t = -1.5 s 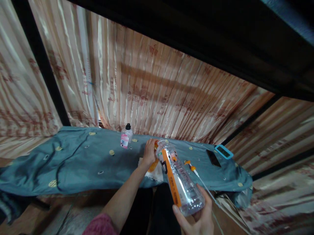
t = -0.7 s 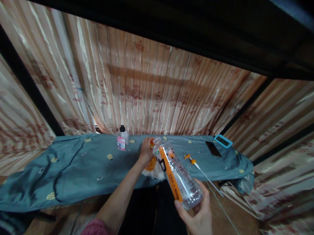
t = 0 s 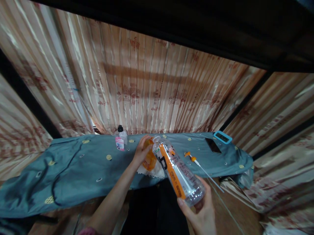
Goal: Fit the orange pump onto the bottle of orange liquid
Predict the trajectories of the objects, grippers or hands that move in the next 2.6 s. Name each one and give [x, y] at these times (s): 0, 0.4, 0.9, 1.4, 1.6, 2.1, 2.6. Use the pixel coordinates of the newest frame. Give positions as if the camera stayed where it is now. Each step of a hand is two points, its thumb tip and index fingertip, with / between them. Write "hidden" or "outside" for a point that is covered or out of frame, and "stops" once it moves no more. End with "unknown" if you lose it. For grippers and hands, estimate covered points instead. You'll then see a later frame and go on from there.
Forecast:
left hand: [150, 144]/[150, 138] [137, 159]/[137, 151] [140, 162]/[142, 154] [138, 157]/[137, 149] [140, 156]/[140, 148] [136, 156]/[138, 148] [154, 154]/[148, 135]

